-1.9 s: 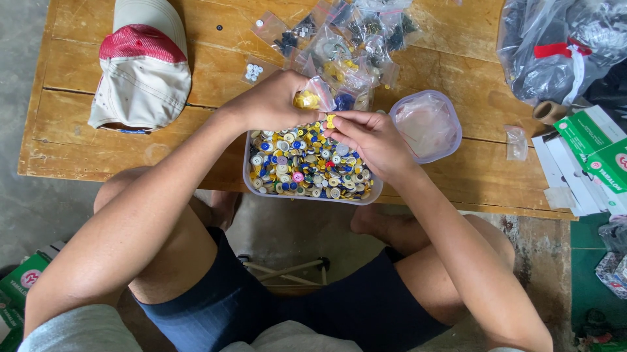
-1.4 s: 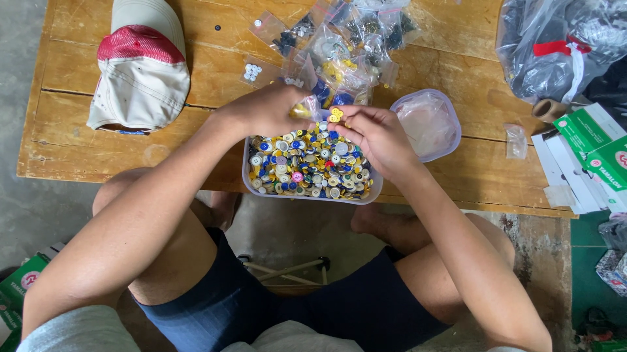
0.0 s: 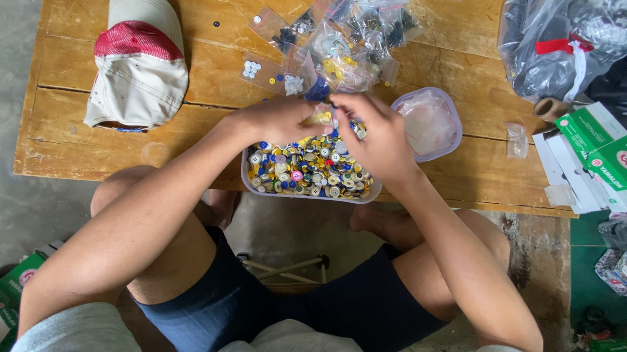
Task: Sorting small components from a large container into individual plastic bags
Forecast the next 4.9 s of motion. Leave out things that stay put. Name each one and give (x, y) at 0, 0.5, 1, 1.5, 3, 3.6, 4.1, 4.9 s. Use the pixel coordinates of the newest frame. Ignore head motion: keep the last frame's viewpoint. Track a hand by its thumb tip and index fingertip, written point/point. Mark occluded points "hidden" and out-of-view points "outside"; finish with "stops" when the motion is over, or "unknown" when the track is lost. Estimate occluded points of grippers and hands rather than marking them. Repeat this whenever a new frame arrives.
small zip bag of yellow buttons: (321, 116) (307, 60) (311, 59) (311, 55) (318, 74) (320, 78) (318, 77) (322, 82)
left hand: (324, 125)/(314, 125) (329, 62)/(317, 61) (326, 81)/(310, 49) (329, 72)/(308, 51) (332, 88)/(320, 64) (338, 89)/(323, 60) (339, 88)/(320, 71) (338, 90)/(326, 71)
right hand: (342, 110)/(330, 96) (349, 158)/(350, 154) (317, 128)/(296, 126) (336, 142)/(328, 135) (290, 143)/(298, 156) (281, 177)/(267, 164) (338, 151)/(336, 156) (314, 159)/(315, 151)

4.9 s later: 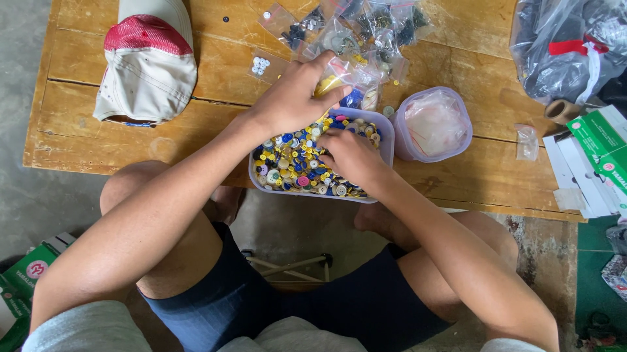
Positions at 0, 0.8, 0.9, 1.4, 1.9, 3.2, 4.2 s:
small zip bag of yellow buttons: (333, 79) (335, 82) (335, 82) (332, 86) (338, 88) (329, 80) (335, 100)
pinch of yellow buttons: hidden hidden hidden (333, 124) (347, 119) (355, 100) (361, 89)
left hand: (350, 88)/(338, 68) (353, 91)/(335, 53) (352, 91)/(335, 52) (347, 96)/(336, 58) (353, 101)/(360, 93) (350, 99)/(353, 82) (347, 113)/(353, 97)
right hand: (321, 157)/(323, 149) (318, 154)/(320, 155) (320, 151)/(325, 158) (333, 124)/(326, 118) (350, 115)/(347, 105) (355, 105)/(355, 94) (365, 93)/(363, 85)

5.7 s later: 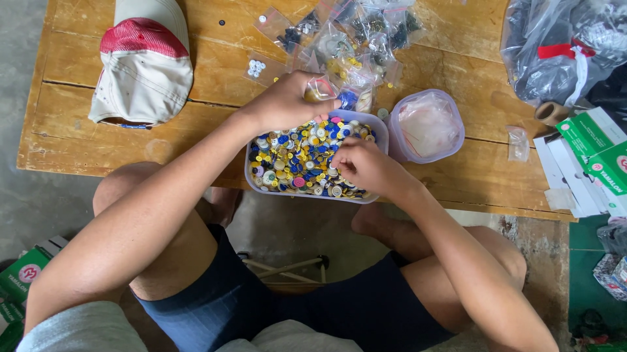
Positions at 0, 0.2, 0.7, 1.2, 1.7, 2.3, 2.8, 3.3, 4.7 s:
small zip bag of yellow buttons: (317, 91) (318, 90) (317, 119) (314, 126) (311, 128) (311, 149) (306, 144) (302, 141) (318, 130)
left hand: (338, 105)/(333, 106) (331, 97)/(328, 108) (320, 133)/(321, 117) (304, 143)/(305, 124) (302, 141)/(303, 127) (297, 156)/(303, 147) (288, 143)/(296, 139) (285, 142)/(294, 135) (327, 138)/(327, 135)
right hand: (341, 166)/(337, 167) (340, 153)/(333, 152) (324, 140)/(325, 140) (325, 140)/(324, 136) (326, 133)/(327, 134) (327, 141)/(328, 135) (317, 156)/(307, 154) (301, 159)/(298, 154) (334, 129)/(327, 118)

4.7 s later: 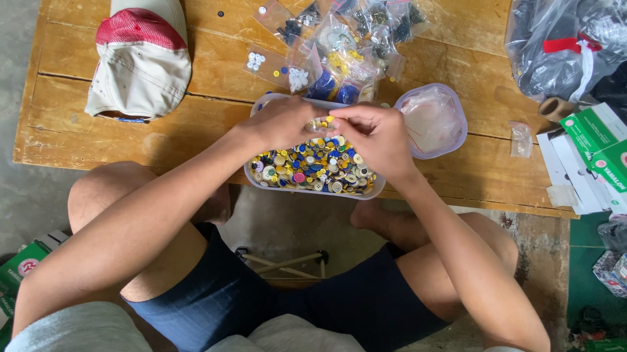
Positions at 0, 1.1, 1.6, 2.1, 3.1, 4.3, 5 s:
small zip bag of yellow buttons: (319, 124) (272, 53) (281, 64) (289, 45) (299, 52) (295, 59) (298, 62)
left hand: (328, 132)/(328, 130) (302, 34)/(289, 69) (283, 44)/(282, 36) (305, 42)/(304, 40) (316, 42)/(322, 47) (310, 50)/(310, 55) (312, 51)/(313, 54)
right hand: (336, 123)/(328, 111) (309, 157)/(308, 165) (319, 140)/(318, 132) (305, 146)/(298, 141) (316, 151)/(312, 141) (322, 156)/(326, 157) (359, 138)/(364, 114)

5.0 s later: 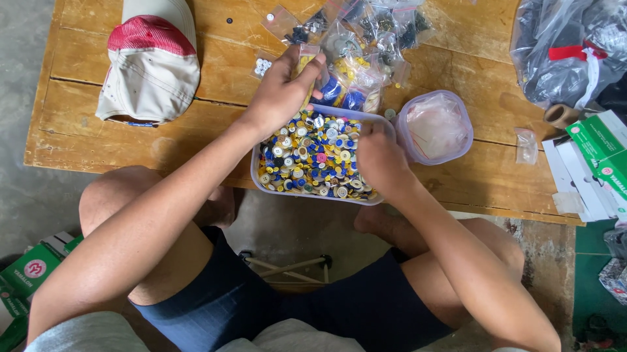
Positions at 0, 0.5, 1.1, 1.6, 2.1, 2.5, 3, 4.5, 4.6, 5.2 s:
small zip bag of yellow buttons: (307, 68) (312, 68) (310, 67) (307, 67) (313, 74) (315, 78) (314, 93) (319, 100) (319, 100) (324, 119)
pinch of yellow buttons: hidden hidden hidden hidden hidden hidden (323, 138) (340, 116) stops
left hand: (321, 58)/(321, 61) (328, 56)/(327, 63) (326, 56)/(324, 62) (323, 56)/(324, 57) (331, 71)/(332, 76) (334, 76)/(327, 82) (338, 100)/(326, 98) (337, 115)/(340, 105) (338, 115)/(340, 105) (341, 135)/(341, 123)
right hand: (365, 143)/(369, 119) (336, 136)/(318, 132) (314, 159)/(296, 157) (343, 147)/(333, 147) (329, 154)/(317, 149) (326, 158)/(319, 151) (328, 138)/(323, 134) (340, 120)/(338, 110) (342, 119)/(339, 110) (341, 115)/(340, 104)

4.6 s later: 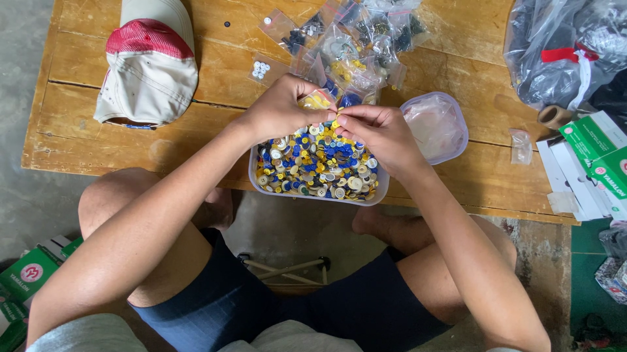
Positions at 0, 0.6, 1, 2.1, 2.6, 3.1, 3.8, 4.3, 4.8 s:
small zip bag of yellow buttons: (315, 102) (321, 120) (319, 115) (310, 85) (312, 89) (312, 113) (315, 113) stops
bunch of blue and yellow buttons: hidden hidden hidden hidden hidden (329, 142) (334, 135) (336, 131) (338, 130)
left hand: (334, 117)/(336, 106) (338, 137)/(337, 124) (339, 133)/(334, 126) (335, 88)/(323, 88) (337, 94)/(324, 94) (323, 121)/(323, 121) (326, 126)/(330, 120) stops
right hand: (339, 120)/(335, 112) (337, 117)/(336, 106) (338, 113)/(326, 105) (320, 151)/(307, 151) (309, 166)/(309, 153) (330, 133)/(325, 128) (339, 132)/(330, 120) (344, 134)/(331, 115) (335, 131)/(327, 114)

